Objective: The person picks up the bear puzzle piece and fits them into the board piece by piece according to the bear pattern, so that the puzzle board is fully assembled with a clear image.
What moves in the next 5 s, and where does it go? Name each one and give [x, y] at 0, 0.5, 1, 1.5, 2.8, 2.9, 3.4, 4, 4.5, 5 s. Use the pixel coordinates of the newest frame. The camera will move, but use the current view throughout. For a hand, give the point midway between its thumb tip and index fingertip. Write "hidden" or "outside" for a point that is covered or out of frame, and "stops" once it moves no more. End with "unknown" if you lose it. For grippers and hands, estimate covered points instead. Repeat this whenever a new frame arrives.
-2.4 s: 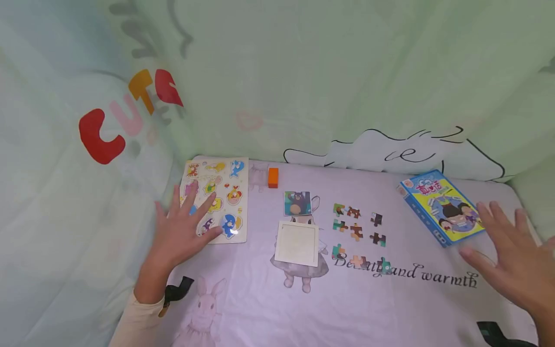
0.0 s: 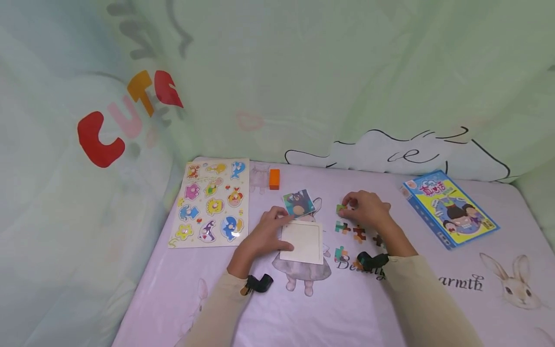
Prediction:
green corner jigsaw piece: [342, 209] [341, 210] [341, 209] [323, 219] [308, 224] [308, 224] [307, 224] [295, 225] stops
left hand: [307, 231] [307, 232] [308, 223] [308, 218] [307, 215] [307, 219] [306, 234] [304, 222] stops
right hand: [354, 209] [355, 210] [355, 208] [337, 217] [322, 222] [322, 222] [321, 222] [312, 221] stops

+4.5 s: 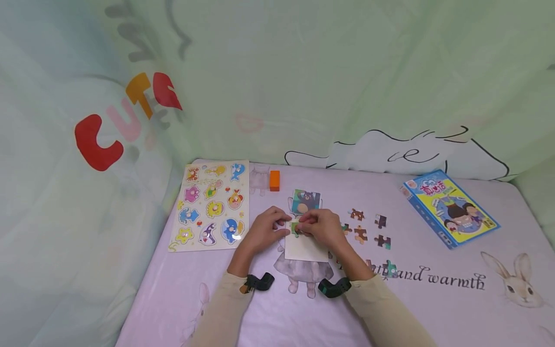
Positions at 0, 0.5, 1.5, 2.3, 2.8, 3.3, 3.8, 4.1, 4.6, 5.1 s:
left hand: [303, 224] [303, 224] [307, 237] [305, 228] stops
right hand: [311, 223] [311, 223] [311, 225] [311, 224] [311, 223] [311, 226] [312, 225] [312, 226] [333, 214] [373, 204]

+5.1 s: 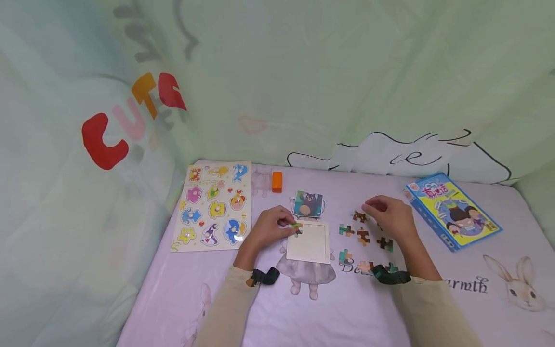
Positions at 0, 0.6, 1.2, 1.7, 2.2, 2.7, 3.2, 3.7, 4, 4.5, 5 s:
brown bear-face jigsaw piece: [359, 217] [358, 216] [358, 215] [359, 212] [363, 206] [340, 215] [321, 225] [310, 229] stops
right hand: [376, 206] [372, 213] [373, 216] [376, 211] [378, 204] [355, 212] [338, 220] [329, 224] stops

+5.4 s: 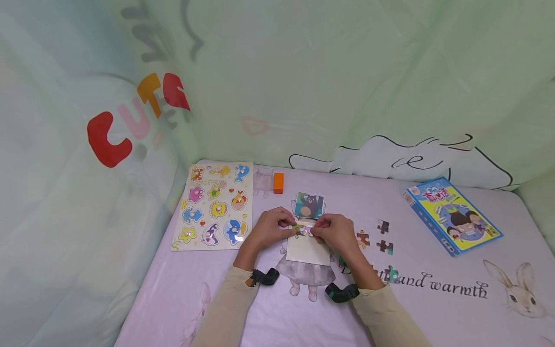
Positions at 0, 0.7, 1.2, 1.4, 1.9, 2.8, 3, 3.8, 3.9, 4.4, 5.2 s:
right hand: [326, 229] [326, 228] [326, 229] [326, 231] [326, 231] [327, 232] [331, 229] [386, 216] [390, 217] [395, 223] [396, 225]

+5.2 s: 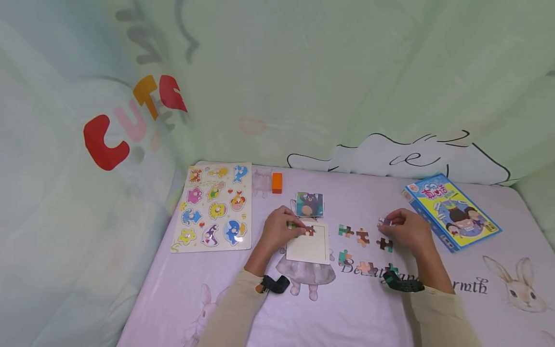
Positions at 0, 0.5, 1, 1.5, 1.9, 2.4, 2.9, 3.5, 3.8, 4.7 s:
dark purple corner jigsaw piece: [383, 223] [383, 224] [368, 224] [350, 224] [334, 227] [321, 232] stops
left hand: [317, 227] [317, 227] [317, 228] [317, 228] [317, 228] [317, 228] [317, 227] [317, 227] [317, 227] [328, 229]
right hand: [395, 223] [395, 219] [379, 220] [365, 221] [351, 223] [338, 227] [335, 228] stops

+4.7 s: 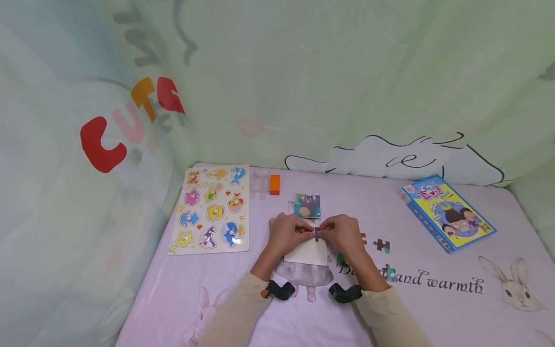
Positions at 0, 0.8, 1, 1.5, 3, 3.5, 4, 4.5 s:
left hand: [326, 230] [327, 230] [326, 229] [326, 229] [307, 230] stops
right hand: [331, 231] [333, 231] [332, 230] [331, 231] [340, 228] [366, 221] [361, 229] [358, 232]

